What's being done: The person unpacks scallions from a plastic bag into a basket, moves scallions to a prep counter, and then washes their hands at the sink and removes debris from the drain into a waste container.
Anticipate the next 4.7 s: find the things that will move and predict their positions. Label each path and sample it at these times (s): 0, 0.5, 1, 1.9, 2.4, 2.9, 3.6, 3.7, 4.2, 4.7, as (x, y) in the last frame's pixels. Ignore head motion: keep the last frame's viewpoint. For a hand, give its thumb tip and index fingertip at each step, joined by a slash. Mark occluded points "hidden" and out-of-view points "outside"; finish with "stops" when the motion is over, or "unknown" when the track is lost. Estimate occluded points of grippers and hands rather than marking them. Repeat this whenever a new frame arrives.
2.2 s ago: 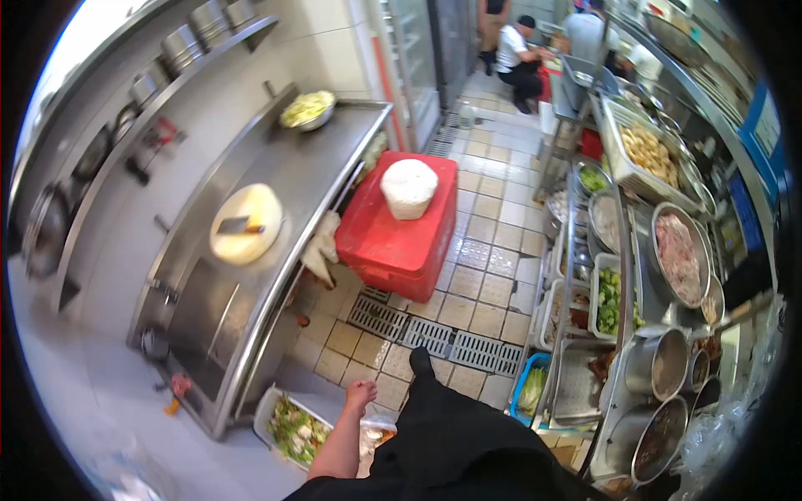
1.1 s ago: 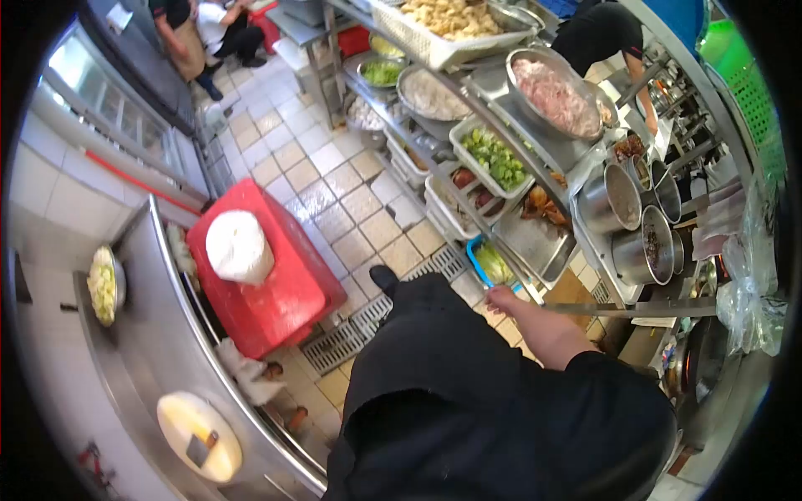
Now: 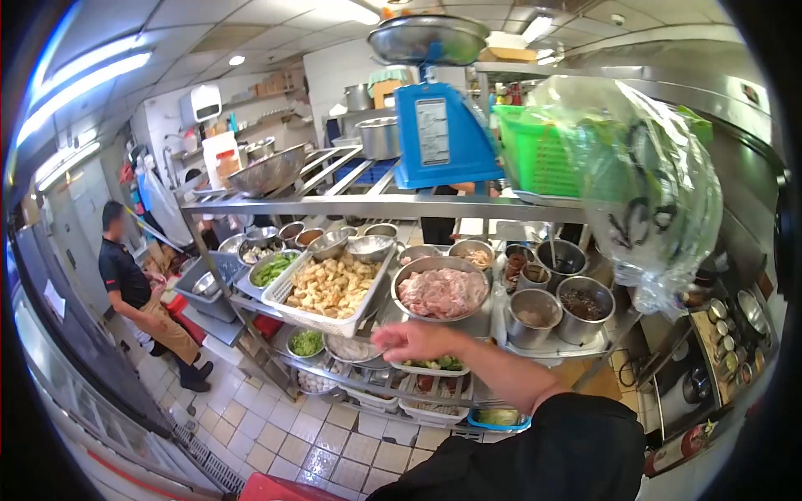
clear plastic bag: (637, 182) (637, 182) (637, 182) (629, 122) (617, 106) (597, 80) (621, 84) (611, 83) (622, 91) (613, 85)
large bunch of scallions: (633, 144) (633, 144) (633, 144) (633, 144) (633, 144) (595, 116) (615, 117) (606, 117) (615, 117) (591, 101)

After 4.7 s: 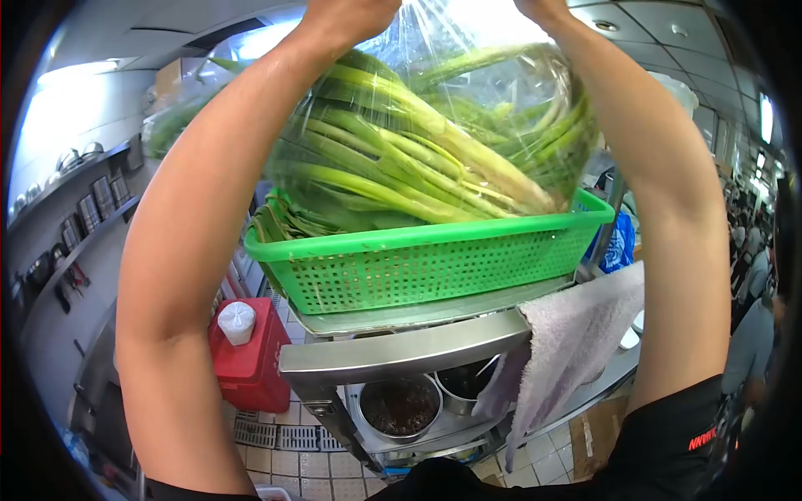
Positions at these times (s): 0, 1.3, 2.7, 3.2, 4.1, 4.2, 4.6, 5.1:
clear plastic bag: (414, 113) (374, 212) (237, 239) (262, 197) (258, 180) (249, 169) (360, 236) (360, 236)
large bunch of scallions: (407, 144) (373, 172) (271, 179) (358, 109) (376, 71) (368, 60) (320, 101) (365, 135)
left hand: outside (340, 303)/(327, 292) (349, 263)/(353, 236) (366, 282)/(356, 246) (384, 217)/(377, 197) (388, 180)/(409, 152) (400, 137)/(442, 113) (341, 134)/(350, 114)
right hand: outside (502, 139)/(507, 140) (366, 206)/(354, 219) (374, 100)/(362, 117) (394, 35)/(368, 48) (389, 39)/(365, 52) (370, 28)/(356, 107) (493, 132)/(510, 143)

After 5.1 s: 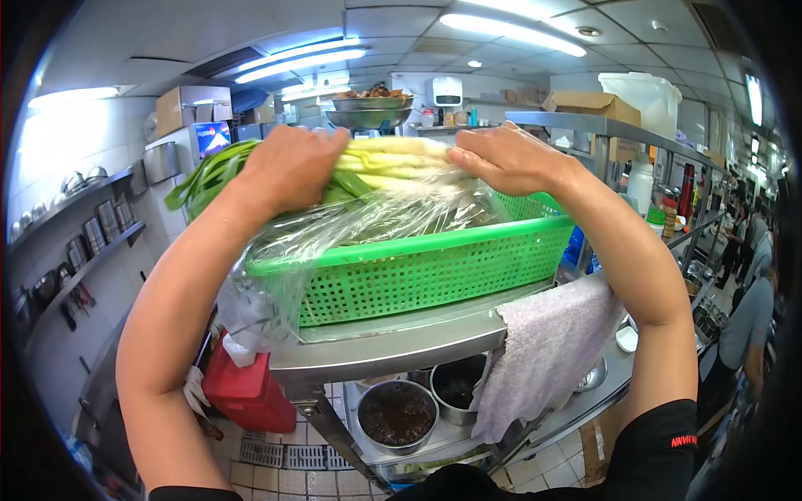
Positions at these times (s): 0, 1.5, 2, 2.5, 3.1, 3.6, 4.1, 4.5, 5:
large bunch of scallions: (338, 163) (293, 117) (298, 178) (276, 125) (221, 129) (205, 127) (304, 105) (306, 187) (333, 227)
small bunch of scallions: hidden (368, 148) (348, 218) (375, 149) (431, 110) (436, 94) (355, 206) hidden hidden
left hand: (320, 163)/(328, 144) (293, 156)/(313, 109) (287, 214)/(314, 177) (296, 143)/(306, 125) (260, 83)/(260, 71) (231, 51)/(220, 35) (329, 108)/(335, 64) (332, 203)/(325, 191) (331, 252)/(357, 234)
right hand: (453, 151)/(475, 159) (377, 185)/(377, 175) (379, 278)/(360, 262) (387, 195)/(376, 184) (414, 108)/(409, 110) (421, 56)/(422, 61) (322, 189)/(330, 189) (363, 243)/(391, 228) (428, 265)/(445, 241)

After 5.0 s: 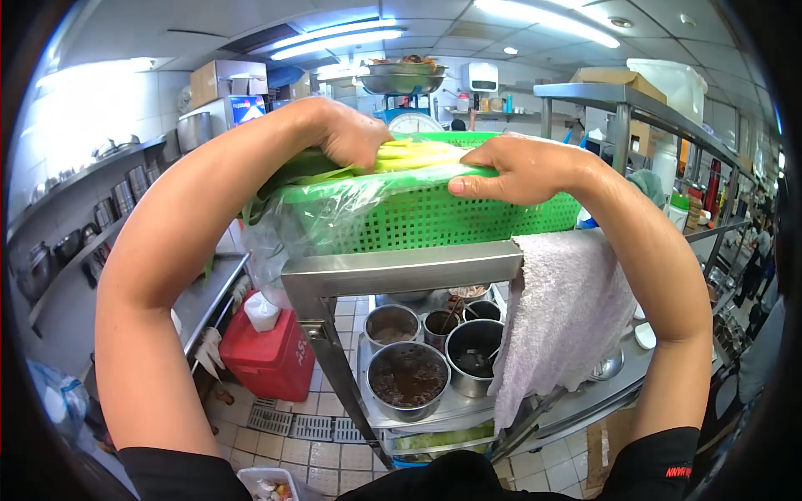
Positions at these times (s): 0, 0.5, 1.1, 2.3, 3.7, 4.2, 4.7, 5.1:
large bunch of scallions: (363, 157) (336, 89) (369, 153) (330, 38) hidden hidden (231, 165) (199, 182)
left hand: (360, 181)/(386, 171) (334, 110)/(354, 78) (353, 180)/(378, 174) (362, 53)/(386, 46) unknown
right hand: (450, 187)/(470, 180) (486, 183)/(540, 183) (480, 152)/(494, 172) (509, 149)/(528, 155) unknown

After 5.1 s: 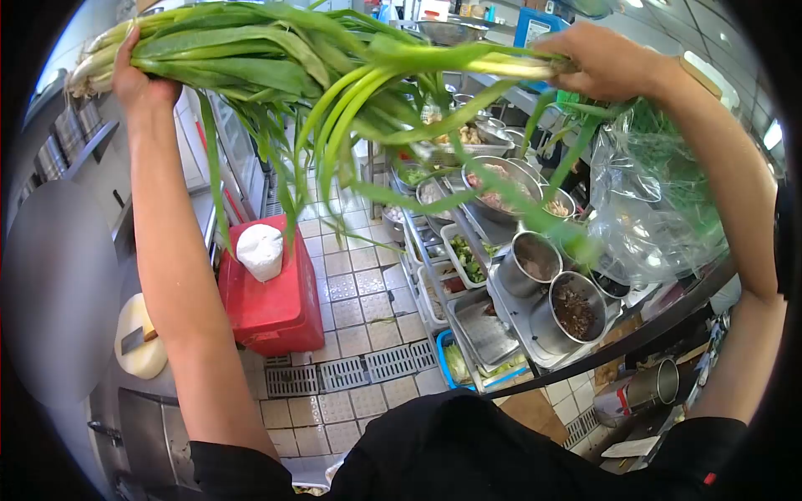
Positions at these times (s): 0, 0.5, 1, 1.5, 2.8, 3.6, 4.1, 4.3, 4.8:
large bunch of scallions: (226, 56) (198, 155) (128, 271) (137, 341) (77, 317) (75, 345) (93, 353) (103, 387) (104, 454)
small bunch of scallions: (439, 65) (242, 189) (225, 198) (162, 103) (67, 264) (58, 335) hidden hidden hidden
left hand: (137, 26)/(149, 17) (93, 119)/(100, 106) (90, 239)/(87, 234) (108, 328)/(101, 318) (69, 302)/(63, 308) (73, 338)/(70, 340) (74, 371)/(71, 367) (81, 430)/(78, 424) unknown
right hand: (553, 71)/(549, 59) (257, 221)/(250, 194) (256, 186)/(247, 177) (197, 61)/(195, 56) (60, 270)/(62, 273) (53, 341)/(61, 351) (93, 269)/(95, 268) (134, 284)/(133, 279) (146, 348)/(142, 341)

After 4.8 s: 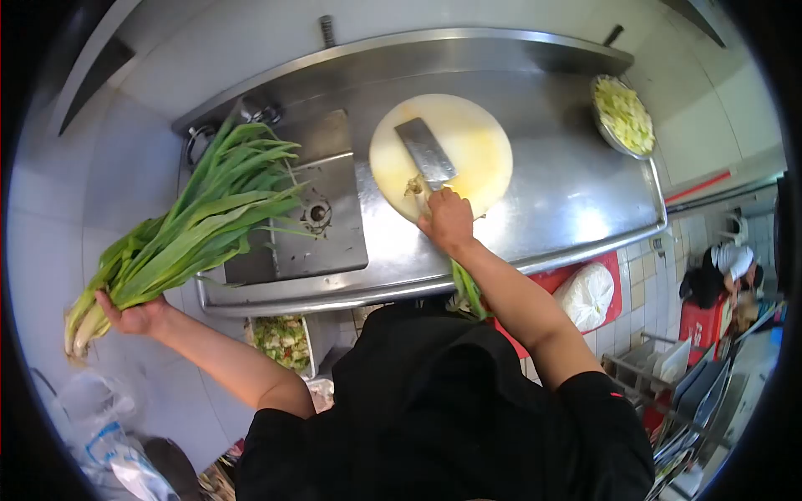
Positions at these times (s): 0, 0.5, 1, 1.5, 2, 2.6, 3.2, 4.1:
large bunch of scallions: (182, 238) (258, 222) (500, 176) (600, 188) (554, 199) (471, 200) stops
single scallion: (451, 257) (214, 181) hidden hidden hidden hidden hidden hidden
left hand: (99, 293)/(99, 265) (222, 198)/(220, 171) (479, 126)/(495, 116) (586, 135)/(580, 151) (498, 199)/(501, 184) (241, 264)/(223, 280) (247, 263)/(232, 275) (272, 239)/(248, 235)
right hand: (424, 213)/(433, 200) (204, 118)/(212, 68) (498, 126)/(498, 101) (609, 149)/(600, 155) (562, 153)/(568, 155) (407, 231)/(407, 211) (271, 221)/(274, 223) (266, 105)/(259, 116)

